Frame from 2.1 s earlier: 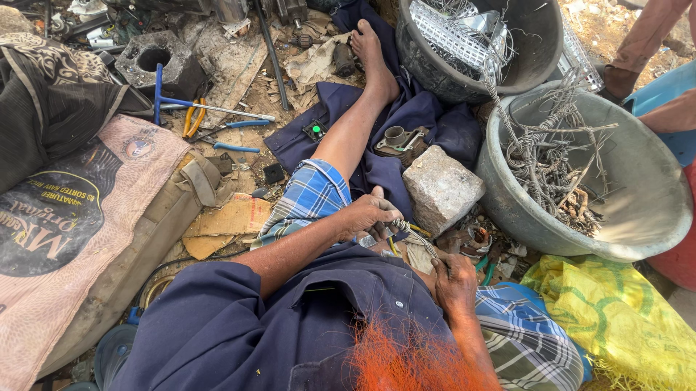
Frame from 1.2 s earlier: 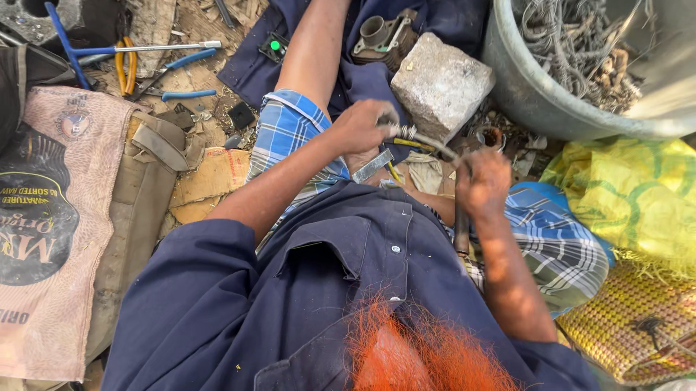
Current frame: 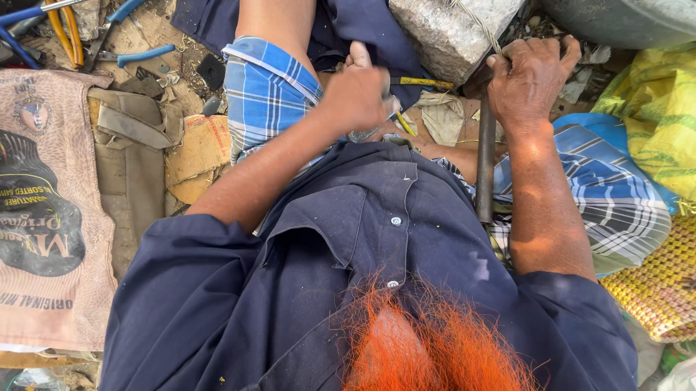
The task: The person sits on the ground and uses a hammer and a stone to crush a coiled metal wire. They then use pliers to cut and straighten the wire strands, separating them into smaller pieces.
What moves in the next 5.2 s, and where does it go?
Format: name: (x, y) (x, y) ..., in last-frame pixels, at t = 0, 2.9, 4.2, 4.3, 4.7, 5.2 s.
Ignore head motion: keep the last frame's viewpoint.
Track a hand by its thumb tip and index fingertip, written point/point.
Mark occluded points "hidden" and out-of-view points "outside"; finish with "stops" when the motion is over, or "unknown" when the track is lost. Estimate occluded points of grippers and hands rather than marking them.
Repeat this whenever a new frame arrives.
stranded metal wire: (481, 24) (509, 43) (501, 37) (502, 34) (508, 35) (514, 17)
hammer: (485, 147) (481, 126) outside (546, 49) outside outside
flat steel chisel: (388, 106) hidden outside outside outside outside
left hand: (391, 101)/(378, 84) (486, 7)/outside (485, 8)/outside (484, 11)/outside (480, 9)/outside (479, 8)/outside
right hand: (496, 65)/(504, 64) (473, 112)/(470, 117) (567, 24)/(583, 38) (491, 80)/(515, 76) (520, 51)/(546, 38) outside

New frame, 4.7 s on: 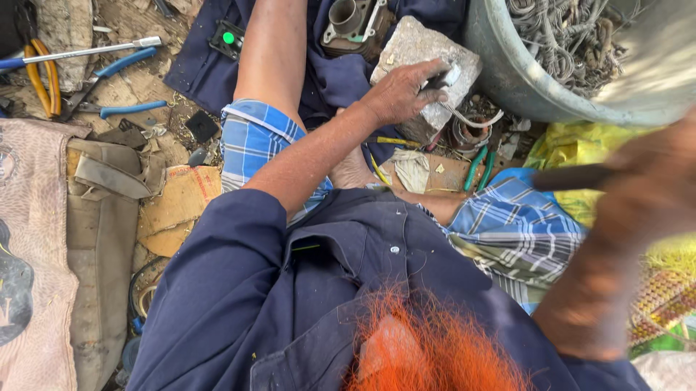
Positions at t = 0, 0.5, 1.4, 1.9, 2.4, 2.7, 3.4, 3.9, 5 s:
stranded metal wire: (463, 117) (465, 104) (466, 111) (468, 106) (464, 92) (468, 110) (470, 116) (449, 107) (425, 194)
hammer: (620, 174) (659, 175) (658, 188) (610, 125) (530, 101) (610, 121) (431, 209) (439, 218) (439, 218)
flat steel chisel: (444, 77) (440, 69) (437, 78) (438, 78) (438, 62) (443, 80) (437, 53) (361, 56) hidden
left hand: (441, 98)/(442, 70) (439, 96)/(440, 59) (441, 98)/(432, 76) (440, 97)/(435, 72) (444, 95)/(441, 66) (444, 95)/(442, 68) (446, 67)/(432, 38) (379, 58)/(373, 58) (410, 200)/(411, 168)
right hand: (476, 132)/(493, 124) (614, 144)/(642, 146) (586, 168)/(606, 165) (549, 146)/(564, 150) (491, 152)/(511, 148) (540, 127)/(551, 128) (412, 201)/(427, 202) (440, 130)/(453, 105) (440, 210)/(446, 204)

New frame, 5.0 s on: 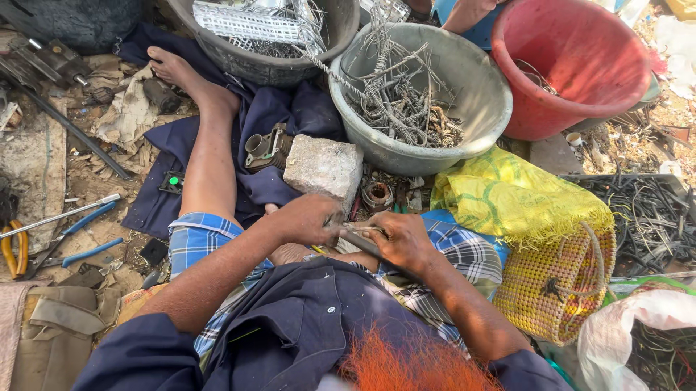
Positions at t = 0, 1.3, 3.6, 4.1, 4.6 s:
stranded metal wire: (357, 228) (351, 224) (400, 182) (399, 178) (388, 177)
left hand: (343, 233)/(339, 211) (333, 212)/(323, 208) unknown
right hand: (368, 232)/(371, 226) (366, 237)/(367, 234) (409, 193)/(401, 191) (405, 194)/(401, 184) (382, 205)/(391, 183)

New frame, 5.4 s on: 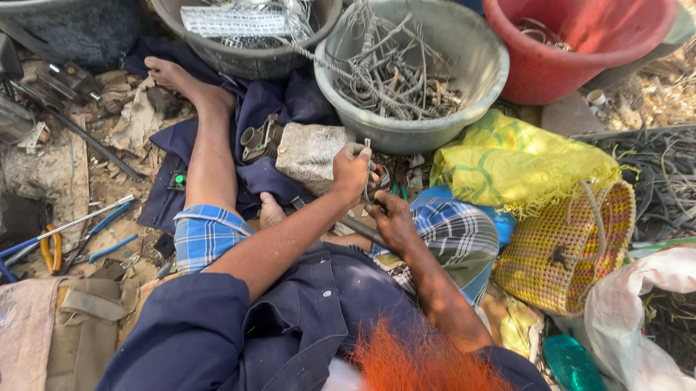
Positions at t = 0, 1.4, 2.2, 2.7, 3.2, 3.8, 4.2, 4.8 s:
stranded metal wire: (368, 174) (383, 179) (385, 182) (347, 181) (337, 228) (375, 202) (382, 207) (359, 226)
left hand: (368, 149)/(370, 153) (382, 151)/(382, 153) (385, 153)/(389, 160) (352, 140)/(354, 147) (349, 187)/(354, 194) (374, 207)/(384, 206) (376, 213)/(386, 217) (349, 231)/(359, 236)
right hand: (368, 207)/(374, 202) (375, 201)/(380, 195) (373, 205)/(377, 193) (487, 201)/(530, 167) unknown

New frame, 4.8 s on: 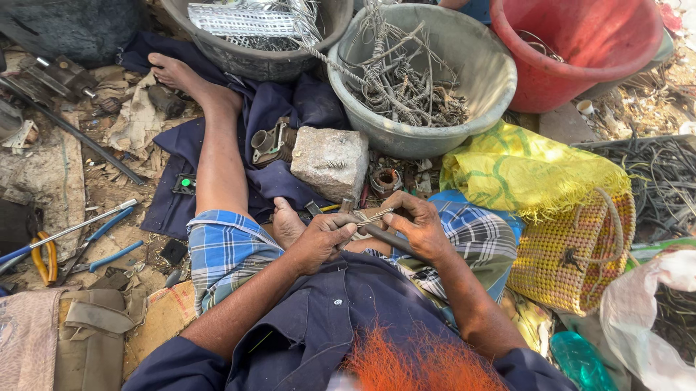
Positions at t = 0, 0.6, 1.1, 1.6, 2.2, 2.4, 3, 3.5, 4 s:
stranded metal wire: (364, 220) (349, 227) (342, 226) (247, 190) (223, 188) (240, 198) (250, 225) (261, 201) (264, 200)
left hand: (354, 225)/(363, 230) (336, 230)/(345, 239) (326, 228)/(330, 233) (239, 191)/(249, 191) (209, 199)/(222, 194) (227, 210)/(234, 205) (246, 226)/(255, 225) (253, 210)/(256, 214) (255, 205)/(258, 211)
right hand: (386, 216)/(383, 214) (371, 219)/(369, 221) (378, 224)/(374, 210) outside (652, 188)/(629, 111) (595, 130)/(593, 111) (382, 192)/(389, 180) (400, 182)/(404, 178) (422, 160)/(421, 160)

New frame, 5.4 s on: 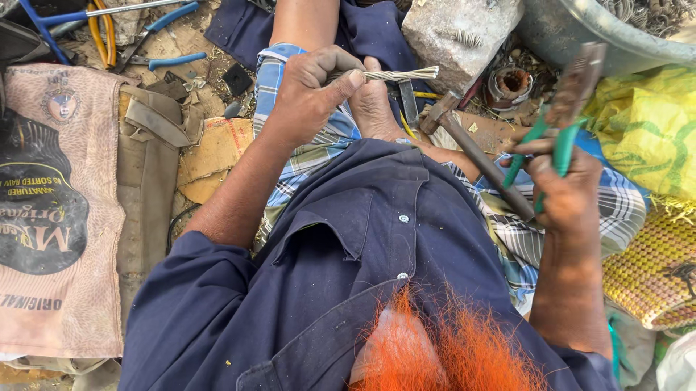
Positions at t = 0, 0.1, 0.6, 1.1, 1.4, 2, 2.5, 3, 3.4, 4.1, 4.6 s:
stranded metal wire: (381, 75) (380, 88) (389, 139) (389, 96) (418, 93) (421, 100) (415, 96) (411, 97) (396, 92) (395, 108) (390, 118)
green-handled pliers: (557, 130) (531, 132) (473, 148) (471, 133) (470, 136) (479, 132) (460, 132) (450, 131) (435, 131) (439, 137) (438, 140)
left hand: (360, 76)/(364, 76) (356, 84)/(360, 90) (366, 128)/(365, 145) (373, 102)/(363, 101) (398, 114)/(397, 95) (418, 102)/(421, 120) (410, 104)/(411, 111) (402, 102)/(409, 100) (391, 93)/(390, 104) (393, 89)/(399, 107) (392, 99)/(397, 110)
right hand: (532, 158)/(526, 148) (500, 172)/(504, 143) (475, 182)/(477, 144) (457, 171)/(471, 162) (466, 171)/(465, 182) (470, 170)/(478, 149) (452, 165)/(456, 143) (442, 165)/(449, 148) (424, 165)/(435, 156) stops

